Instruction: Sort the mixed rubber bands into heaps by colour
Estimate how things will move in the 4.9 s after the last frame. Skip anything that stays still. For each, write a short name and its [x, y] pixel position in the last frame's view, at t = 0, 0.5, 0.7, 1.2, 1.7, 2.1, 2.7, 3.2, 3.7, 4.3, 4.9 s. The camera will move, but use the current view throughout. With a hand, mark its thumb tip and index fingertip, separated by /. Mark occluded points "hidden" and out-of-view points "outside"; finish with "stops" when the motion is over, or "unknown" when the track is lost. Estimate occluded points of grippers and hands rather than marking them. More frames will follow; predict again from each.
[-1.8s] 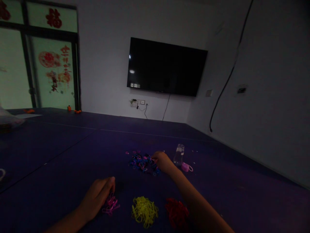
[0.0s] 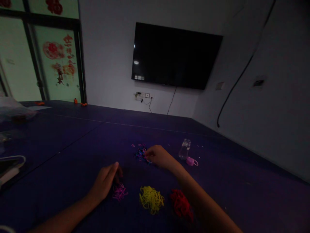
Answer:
right hand: [148, 158]/[143, 157] [166, 160]/[162, 159] [165, 161]/[160, 158] [162, 157]/[160, 156] [150, 158]/[148, 159] [148, 161]/[146, 158] [153, 156]/[151, 156] [154, 163]/[150, 162] [154, 158]/[152, 160] [156, 158]/[153, 158] [154, 155]/[152, 155]

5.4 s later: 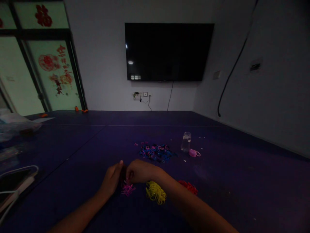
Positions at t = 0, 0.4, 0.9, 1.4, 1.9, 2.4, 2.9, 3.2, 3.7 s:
pink rubber band: hidden [140, 162] [138, 162] [133, 181] hidden hidden hidden hidden hidden
left hand: [123, 161]/[126, 176] [124, 161]/[129, 173] [136, 217]/[126, 195] [136, 195]/[129, 186] [134, 176]/[135, 176] [134, 180]/[130, 188] [133, 176]/[129, 185] stops
right hand: [130, 183]/[126, 184] [146, 160]/[142, 159] [141, 163]/[141, 161] [136, 181]/[133, 182] [155, 151]/[150, 150] [156, 156]/[148, 157] [153, 157]/[147, 158] [156, 155]/[151, 157] [156, 155]/[154, 158]

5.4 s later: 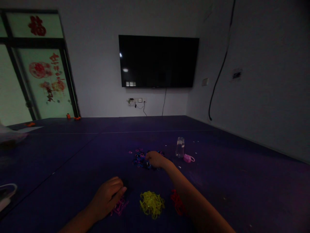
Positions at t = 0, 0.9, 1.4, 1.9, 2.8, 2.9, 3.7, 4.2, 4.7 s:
small bunch of pink rubber bands: hidden hidden hidden hidden hidden hidden hidden [139, 158] [118, 198]
left hand: [126, 188]/[121, 199] [118, 173]/[118, 186] outside/[123, 206] outside/[123, 215] [128, 194]/[127, 199] [128, 196]/[127, 201] [124, 185]/[124, 196] [117, 178]/[121, 189] [114, 175]/[117, 191]
right hand: [151, 162]/[147, 165] [135, 172]/[125, 177] [152, 161]/[146, 162] [152, 163]/[147, 164] stops

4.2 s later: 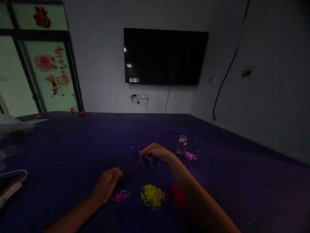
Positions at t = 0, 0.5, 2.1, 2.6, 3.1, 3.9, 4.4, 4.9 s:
small bunch of pink rubber bands: [140, 153] [120, 189] hidden hidden hidden hidden hidden hidden
pink rubber band: hidden hidden hidden hidden hidden [133, 172] [123, 187] hidden
left hand: [120, 171]/[123, 181] [117, 168]/[119, 183] [117, 170]/[121, 182] [117, 170]/[121, 183] [117, 170]/[122, 183] [121, 168]/[121, 178] [120, 166]/[118, 180] [123, 164]/[123, 170]
right hand: [145, 155]/[139, 156] [128, 182]/[120, 193] [152, 160]/[150, 164] [153, 158]/[151, 161] [155, 160]/[154, 164] [137, 174]/[131, 176] [128, 187]/[120, 192] [149, 133]/[143, 131]

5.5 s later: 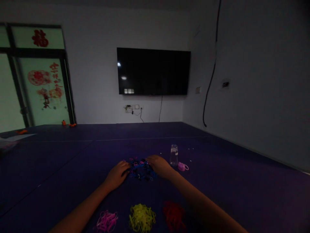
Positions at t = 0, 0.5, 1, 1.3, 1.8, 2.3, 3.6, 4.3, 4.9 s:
left hand: [129, 172]/[133, 170] [128, 174]/[132, 175] [127, 172]/[130, 174] [127, 172]/[131, 169] [124, 171]/[131, 170] [125, 171]/[130, 171] [127, 173]/[129, 176] [127, 172]/[132, 172] [129, 176]/[132, 177]
right hand: [151, 164]/[145, 161] [137, 175]/[129, 171] [139, 174]/[134, 173] [139, 178]/[132, 177] [139, 177]/[133, 176] [138, 177]/[134, 175] [140, 176]/[136, 176] stops

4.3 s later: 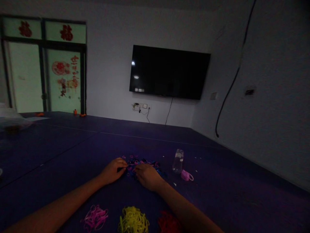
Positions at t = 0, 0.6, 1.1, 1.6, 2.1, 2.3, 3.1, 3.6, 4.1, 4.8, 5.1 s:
small bunch of pink rubber bands: hidden hidden hidden [126, 168] [128, 174] hidden hidden hidden [127, 166] [97, 207] hidden
small bunch of pink rubber bands: hidden hidden hidden hidden hidden hidden hidden [136, 167] [136, 167] [136, 165] [101, 210]
left hand: [125, 168]/[130, 170] [127, 173]/[130, 176] [127, 172]/[129, 177] [126, 169]/[128, 170] [128, 175]/[131, 177] [126, 175]/[129, 178] [125, 174]/[130, 179] [125, 175]/[129, 179] [124, 167]/[127, 171] [96, 206]/[97, 207] [94, 201]/[94, 206]
right hand: [137, 176]/[134, 175] [138, 176]/[135, 175] [137, 175]/[135, 175] [138, 175]/[135, 175] [137, 175]/[135, 175] [138, 175]/[135, 175] [138, 174]/[135, 174] [138, 174]/[135, 173] [138, 174]/[136, 174] [137, 168]/[134, 170] [105, 220]/[99, 225]

